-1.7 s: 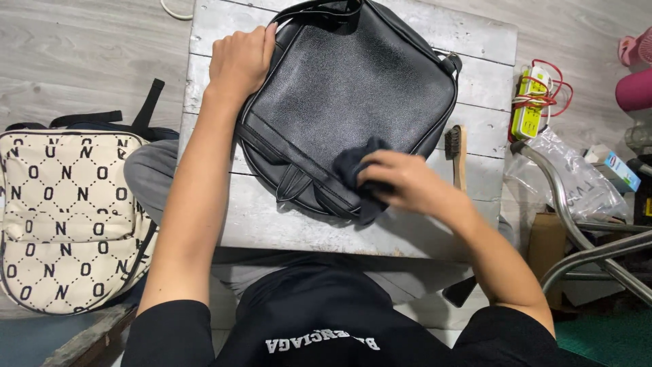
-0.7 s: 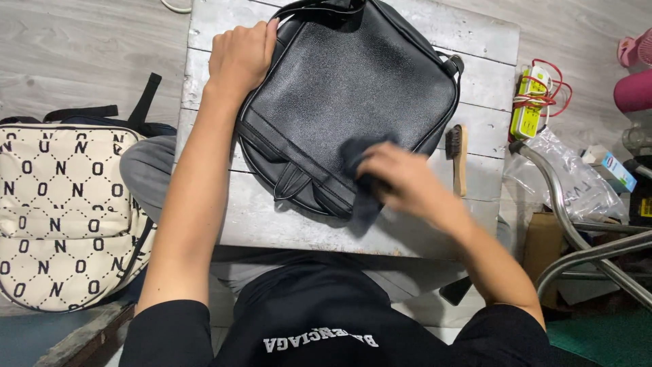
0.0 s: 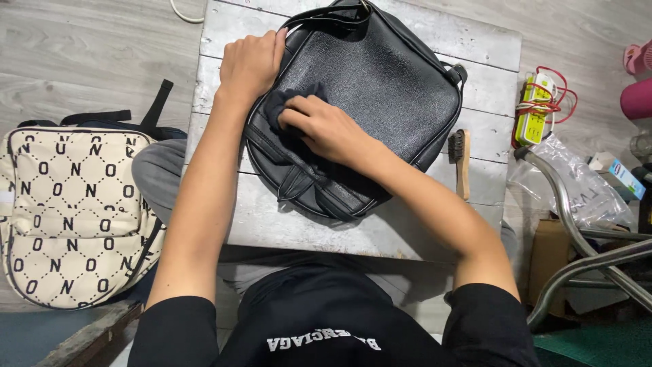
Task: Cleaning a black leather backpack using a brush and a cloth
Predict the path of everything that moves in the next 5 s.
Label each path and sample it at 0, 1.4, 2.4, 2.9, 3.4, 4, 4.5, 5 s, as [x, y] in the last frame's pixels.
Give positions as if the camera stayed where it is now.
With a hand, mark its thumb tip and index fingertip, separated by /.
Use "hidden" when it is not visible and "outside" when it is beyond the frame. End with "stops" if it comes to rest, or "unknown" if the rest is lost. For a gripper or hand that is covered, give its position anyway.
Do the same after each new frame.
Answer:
black leather backpack: [354, 108] [352, 109] [345, 91] stops
dark cleaning cloth: [293, 114] [369, 195] [494, 105] stops
wooden-handled brush: [461, 164] [461, 164] [458, 167] [369, 146] [281, 116] [293, 140] [316, 146] [350, 161]
left hand: [282, 32]/[267, 52] [280, 31]/[266, 54] [274, 24]/[253, 41] [274, 25]/[251, 41] [273, 25]/[252, 41] [273, 26]/[251, 43] [271, 27]/[251, 42] [269, 25]/[251, 32]
right hand: [298, 131]/[286, 123] [400, 216]/[388, 217] [444, 176]/[468, 167] [375, 155]/[356, 132] [294, 124]/[273, 103] [306, 150]/[284, 131] [324, 155]/[303, 134] [363, 172]/[342, 152]

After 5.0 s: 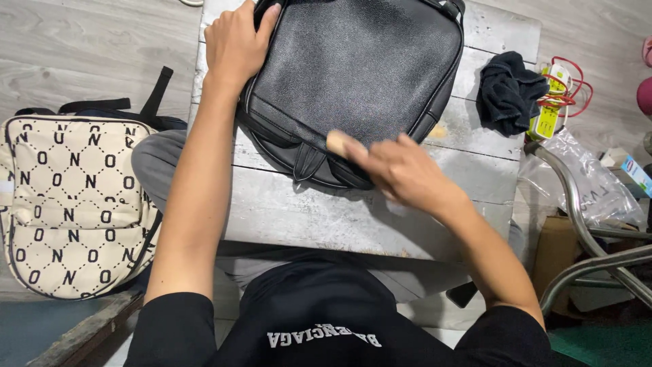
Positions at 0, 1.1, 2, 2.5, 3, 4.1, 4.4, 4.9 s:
black leather backpack: [351, 77] [348, 80] [351, 80] [351, 78] [348, 79] [342, 73] [321, 51] [324, 54]
dark cleaning cloth: [509, 94] [509, 94] [515, 72] [260, 108] [402, 179] [538, 103] stops
wooden-handled brush: [357, 153] [456, 154] [472, 128] [472, 128] [472, 128] [460, 126] [457, 126] [458, 112]
left hand: [274, 8]/[255, 16] [276, 8]/[252, 21] [275, 8]/[253, 26] [275, 9]/[252, 24] [274, 9]/[252, 21] [326, 178]/[333, 136] [355, 156]/[350, 114] [362, 100]/[338, 99]
right hand: [369, 164]/[348, 144] [461, 159]/[466, 152] [512, 60]/[520, 42] [261, 110]/[246, 92] [417, 199]/[385, 180] [452, 141]/[479, 110] [458, 138]/[472, 125] [468, 122]/[473, 101]

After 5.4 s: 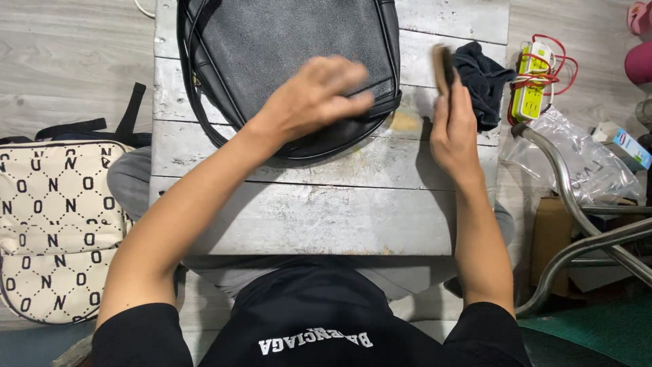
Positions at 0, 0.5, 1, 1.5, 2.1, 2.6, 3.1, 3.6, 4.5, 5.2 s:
black leather backpack: [290, 54] [288, 52] [284, 50] [283, 47] [282, 54] [275, 50] stops
wooden-handled brush: [444, 80] [448, 83] [393, 114] [400, 99] [443, 78] [395, 100] [391, 98] [373, 111] [387, 103] [384, 110]
left hand: [352, 91]/[365, 93] [336, 100]/[360, 92] [289, 157]/[348, 95] [296, 114]/[346, 95] [319, 117]/[354, 85] [318, 98]/[349, 62] [317, 99]/[355, 62] [323, 100]/[357, 63] [325, 97]/[360, 53] [324, 101]/[359, 59]
right hand: [440, 96]/[445, 63] [434, 102]/[438, 96] [350, 144]/[368, 136] [357, 126]/[373, 111] [400, 98]/[419, 99] [409, 120]/[399, 91] [392, 109]/[392, 92] [381, 123]/[377, 98] [396, 114]/[386, 98] [391, 118]/[386, 103]

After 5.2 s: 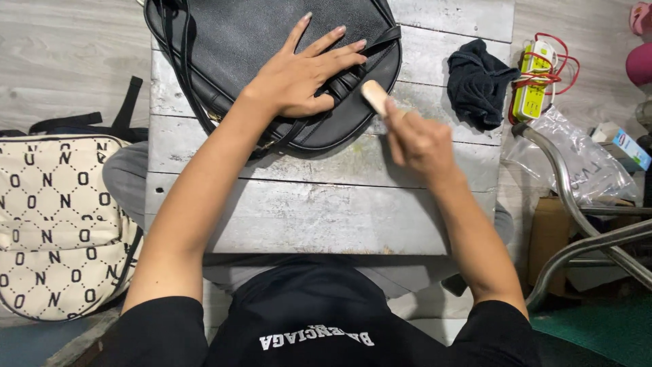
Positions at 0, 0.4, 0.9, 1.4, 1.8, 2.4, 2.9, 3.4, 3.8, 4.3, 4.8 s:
wooden-handled brush: [385, 107] [368, 121] [332, 154] [356, 149] [386, 105] [376, 106] [390, 91] [402, 70] [376, 107] [384, 96] [359, 118]
right hand: [393, 116]/[387, 101] [377, 134]/[369, 116] [344, 164]/[331, 150] [370, 155]/[363, 143] [403, 124]/[387, 104] [390, 115]/[376, 107] [396, 112]/[389, 87] [405, 86]/[401, 70] [386, 124]/[375, 109] [389, 111]/[383, 94] [363, 134]/[356, 115]

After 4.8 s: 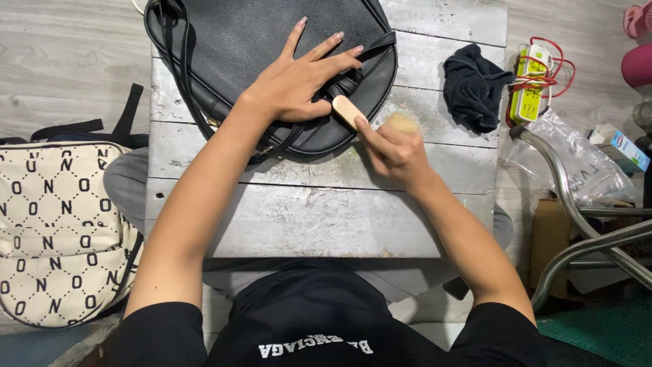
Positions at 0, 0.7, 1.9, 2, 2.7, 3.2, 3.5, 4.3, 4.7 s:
wooden-handled brush: [358, 121] [378, 98] [355, 132] [362, 125] [349, 138] [341, 153] [353, 143] [342, 175] [326, 199]
right hand: [362, 136]/[354, 118] [383, 116]/[377, 94] [364, 148]/[355, 134] [367, 139]/[361, 122] [358, 149]/[349, 133] [356, 165]/[342, 150] [366, 151]/[357, 139] [358, 183]/[342, 177] [333, 203]/[318, 181]

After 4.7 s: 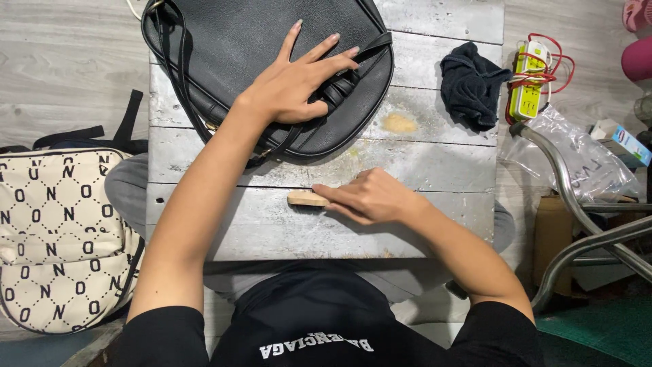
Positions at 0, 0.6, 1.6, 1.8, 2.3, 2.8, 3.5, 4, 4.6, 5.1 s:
black leather backpack: [269, 52] [270, 51] [268, 53] [268, 54] [269, 54] [269, 54] [271, 57] [270, 55] [257, 37] hidden
dark cleaning cloth: [473, 86] [473, 86] [361, 93] [322, 150] [380, 88] [367, 100] [434, 65] [434, 64] [434, 65] [444, 76]
left hand: [314, 106]/[351, 64] [312, 106]/[350, 65] [317, 107]/[350, 63] [310, 107]/[351, 66] [315, 107]/[350, 65] [314, 106]/[350, 66] [372, 139]/[387, 108] [353, 126]/[358, 88] [345, 98]/[355, 76] outside/[244, 6]
right hand: [332, 205]/[316, 184] [343, 192]/[337, 176] [342, 114]/[346, 99] [314, 171]/[303, 158] [363, 103]/[359, 88] [364, 104]/[353, 91] [417, 67]/[435, 40] [419, 65]/[438, 41] [416, 66]/[434, 44] [333, 194]/[340, 177]

